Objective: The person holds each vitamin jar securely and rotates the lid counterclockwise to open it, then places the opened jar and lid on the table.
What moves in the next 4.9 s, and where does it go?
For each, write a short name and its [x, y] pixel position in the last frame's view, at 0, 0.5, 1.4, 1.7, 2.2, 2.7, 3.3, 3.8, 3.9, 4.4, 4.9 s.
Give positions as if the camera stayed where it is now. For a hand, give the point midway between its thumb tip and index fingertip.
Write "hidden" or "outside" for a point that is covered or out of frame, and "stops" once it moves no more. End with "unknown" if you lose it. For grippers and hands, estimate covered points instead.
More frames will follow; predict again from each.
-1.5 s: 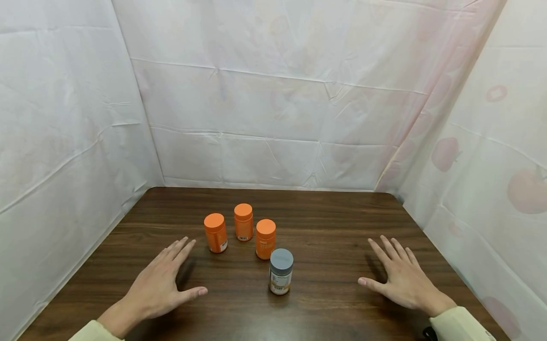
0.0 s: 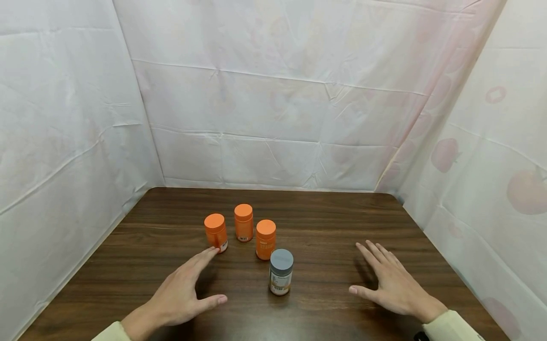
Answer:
left hand: [220, 274] [228, 273] [244, 273] [250, 274] [258, 273] [264, 271] [269, 271] [276, 272] [277, 271] [282, 270] [284, 272]
right hand: [354, 266] [349, 268] [343, 273] [340, 275] [335, 279] [330, 285] [324, 287] [321, 287] [321, 287] [320, 288] [316, 289]

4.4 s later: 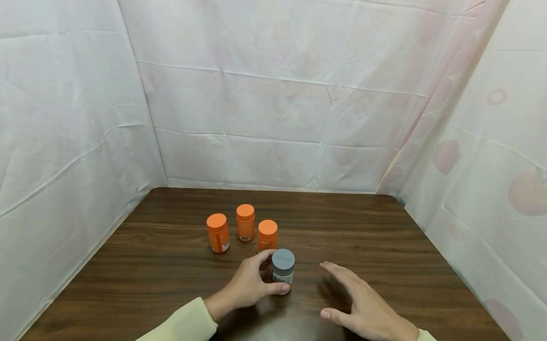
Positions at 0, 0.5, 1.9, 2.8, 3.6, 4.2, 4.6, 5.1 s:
vitamin jar with gray lid: [283, 272] [283, 272] [279, 282] [283, 286] stops
left hand: [283, 270] [286, 272] [284, 286] [286, 298] [288, 302] stops
right hand: [321, 288] [317, 288] [304, 287] [295, 287] [286, 287] stops

